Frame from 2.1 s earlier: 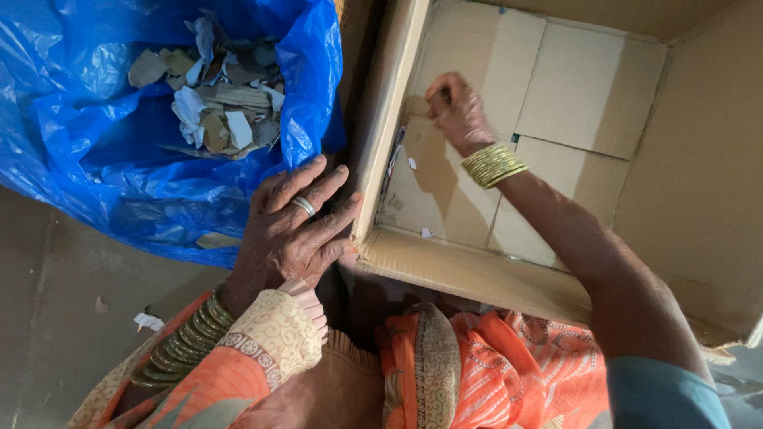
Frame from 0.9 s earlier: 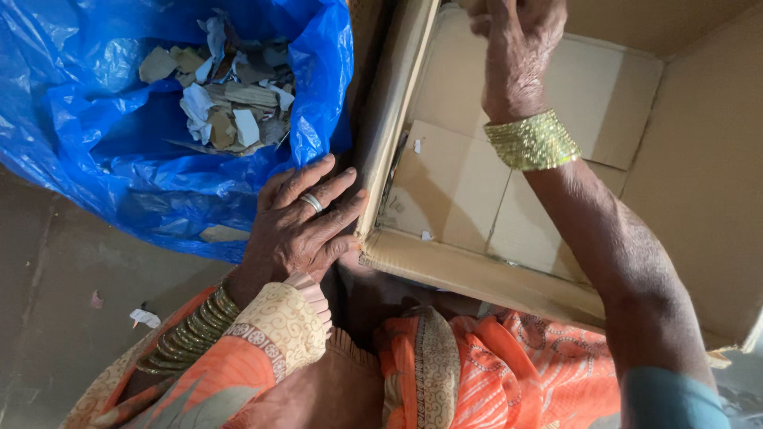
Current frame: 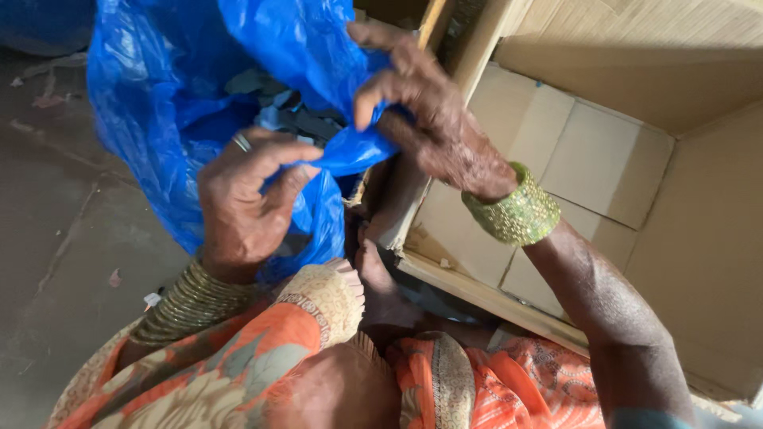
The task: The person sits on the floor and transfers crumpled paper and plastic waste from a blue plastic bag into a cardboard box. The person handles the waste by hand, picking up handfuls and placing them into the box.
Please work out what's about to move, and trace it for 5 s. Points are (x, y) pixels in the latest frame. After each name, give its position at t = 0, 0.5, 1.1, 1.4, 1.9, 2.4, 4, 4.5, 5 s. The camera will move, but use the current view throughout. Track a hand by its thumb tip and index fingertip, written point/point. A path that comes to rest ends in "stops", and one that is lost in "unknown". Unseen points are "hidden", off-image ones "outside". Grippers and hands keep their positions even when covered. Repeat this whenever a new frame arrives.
blue plastic bag: (244, 125) (276, 143) (325, 124) (370, 82) (460, 72) (446, 77) (609, 101) (563, 80) (331, 65)
left hand: (314, 167)/(313, 149) (220, 110)/(120, 17) (326, 182)/(335, 176) (177, 88)/(157, 45) (319, 107)/(286, 35) (374, 126)/(371, 86) (501, 54)/(534, 51) (362, 16)/outside outside
right hand: (372, 124)/(363, 118) (339, 189)/(330, 141) (359, 190)/(332, 117) (449, 94)/(444, 51) (637, 79)/(642, 57) (618, 104)/(631, 92) unknown

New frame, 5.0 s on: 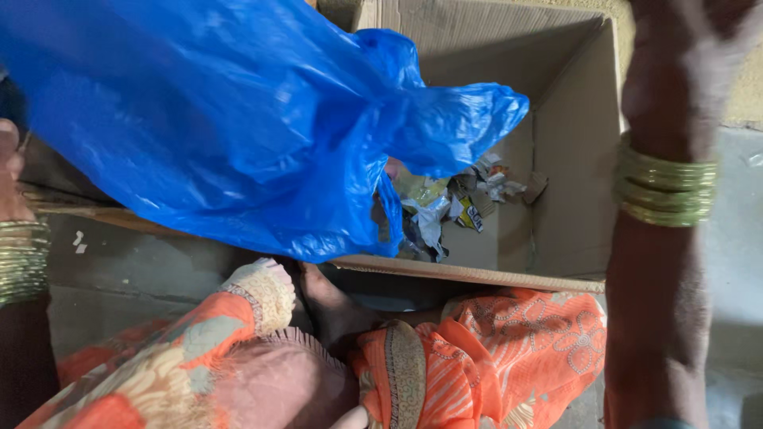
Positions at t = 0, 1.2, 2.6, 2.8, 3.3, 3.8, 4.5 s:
blue plastic bag: (238, 125) (154, 110) (220, 148) (200, 147) (167, 153) (174, 137) (157, 137)
left hand: (57, 88)/(21, 42) (14, 144)/outside (232, 261)/(241, 225) (241, 270)/(227, 225) (109, 134)/(14, 90) (222, 208)/(212, 190) (156, 175)/(154, 142)
right hand: outside (301, 147)/(315, 97) (290, 69)/(296, 30) (266, 103)/(261, 63) (242, 221)/(266, 212) (240, 217)/(242, 218) (413, 105)/(412, 97)

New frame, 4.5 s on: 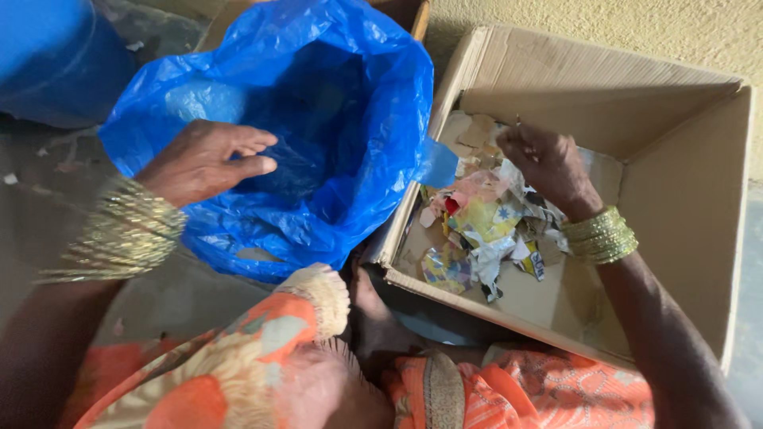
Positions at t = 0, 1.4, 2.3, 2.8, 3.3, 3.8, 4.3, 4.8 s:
blue plastic bag: (280, 137) (266, 157) (324, 98) stops
yellow snack wrapper: (483, 219) (483, 219) (471, 224) (522, 178) (494, 165) (327, 47) (413, 135) (413, 135)
clear packet with star-printed label: hidden hidden hidden hidden (496, 224) (493, 172) (482, 184) (507, 235)
left hand: (273, 169)/(274, 141) (321, 131)/(320, 111) (407, 84)/(400, 67) (516, 182)/(525, 146) (459, 146)/(457, 139) (279, 63)/(288, 39) (466, 168)/(466, 115) (499, 220)/(506, 178)
right hand: (503, 150)/(503, 142) (479, 259)/(474, 221) (480, 234)/(479, 219) (494, 200)/(492, 184) (512, 196)/(508, 188) (519, 183)/(516, 180) (510, 190)/(506, 185) (510, 195)/(507, 193)

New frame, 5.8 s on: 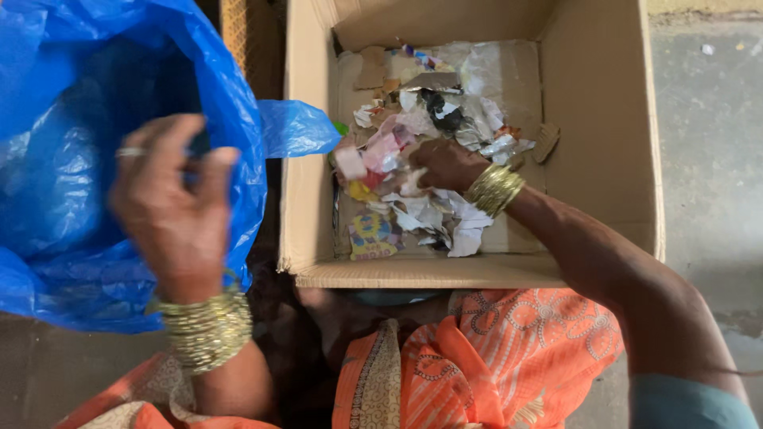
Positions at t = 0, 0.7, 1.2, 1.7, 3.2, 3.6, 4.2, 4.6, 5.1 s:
white tissue wad: (412, 182) (386, 170) (379, 171) hidden hidden hidden hidden hidden hidden
clear plastic pouch: hidden (391, 133) (372, 95) (354, 83) (145, 149) hidden hidden hidden hidden
crumpled white scrap: hidden hidden hidden hidden (385, 188) (362, 215) hidden hidden hidden
crumpled clear plastic film: hidden hidden hidden hidden hidden hidden (471, 119) (385, 151) (368, 182)
left hand: (230, 157)/(201, 136) (387, 190)/(374, 136) (356, 178)/(348, 114) (209, 152)/(170, 125) (270, 160)/(238, 134) (357, 188)/(352, 155) (206, 152)/(146, 130) (369, 178)/(343, 129) (368, 188)/(355, 136)
right hand: (419, 187)/(415, 170) (399, 160)/(381, 153) (398, 118)/(389, 134) (401, 121)/(389, 132) (410, 184)/(399, 179) (399, 173)/(374, 163) (473, 160)/(465, 139) (413, 152)/(406, 145) (382, 160)/(376, 152)

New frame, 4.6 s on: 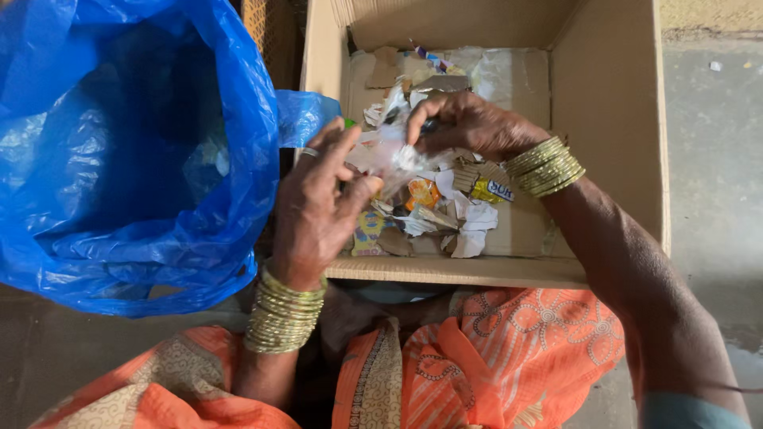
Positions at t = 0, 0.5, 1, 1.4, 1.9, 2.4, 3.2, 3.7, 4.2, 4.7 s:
crumpled clear plastic film: (393, 149) (377, 181) (110, 131) (109, 138) (201, 158) stops
cream paper piece: hidden hidden hidden hidden hidden hidden (405, 155) (237, 129) hidden hidden
torn white paper scrap: hidden hidden hidden hidden hidden (479, 148) (407, 110) (401, 113) (371, 147) (122, 158)
left hand: (378, 177)/(353, 126) (376, 187)/(364, 134) (86, 158)/(33, 120) (94, 144)/(64, 125) (145, 155)/(94, 116) (251, 141)/(215, 116) (384, 179)/(359, 128) (213, 154)/(197, 126) (376, 191)/(391, 174) (247, 145)/(213, 123)
right hand: (421, 150)/(414, 142) (390, 158)/(384, 149) (406, 133)/(405, 129) (415, 122)/(410, 120) (480, 95)/(485, 78) (487, 171)/(484, 150) (431, 146)/(424, 137) (418, 147)/(412, 137) (408, 181)/(401, 174) (414, 108)/(407, 100)

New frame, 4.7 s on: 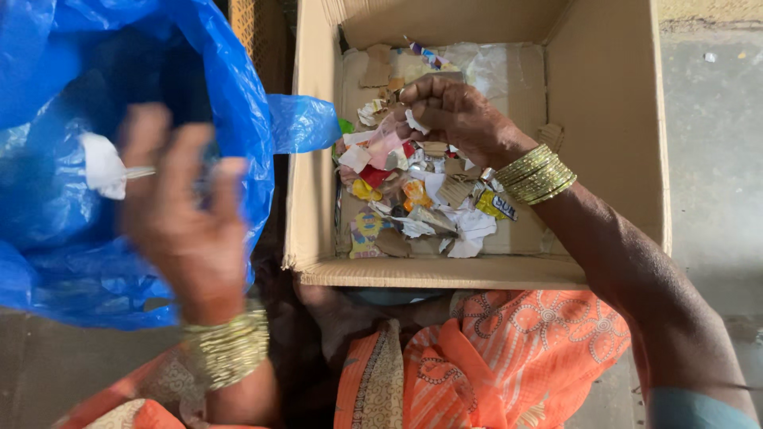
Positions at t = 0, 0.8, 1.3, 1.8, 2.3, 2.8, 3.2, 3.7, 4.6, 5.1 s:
small white paper bit: (416, 122) (161, 104) hidden hidden hidden hidden hidden hidden hidden hidden
multicoloured wrapper strip: (427, 55) (427, 55) (413, 153) (366, 221) (383, 197) (97, 111) (145, 139) stops
pale cream plastic film: hidden (430, 93) (379, 136) (371, 167) (354, 162) (385, 69) (360, 131) (44, 123) (160, 212) (160, 212)
pale yellow plastic film: hidden hidden hidden hidden hidden hidden hidden (427, 104) (373, 164) (309, 141)
crumpled white paper: hidden hidden hidden hidden hidden hidden hidden hidden (401, 133) (356, 118)
left hand: (239, 148)/(203, 125) (244, 153)/(172, 108) (316, 163)/(265, 100) (358, 176)/(352, 159) (351, 183)/(335, 139) (87, 156)/(75, 147) (358, 201)/(327, 126) (133, 173)/(12, 130) (367, 185)/(359, 153) (306, 172)/(304, 150)
right hand: (413, 108)/(405, 99) (439, 183)/(415, 140) (436, 94)/(419, 126) (427, 95)/(386, 127) (390, 137)/(383, 136) (434, 61)/(442, 65) (407, 125)/(401, 115) (415, 187)/(392, 155) (404, 144)/(393, 131) (402, 164)/(377, 126)

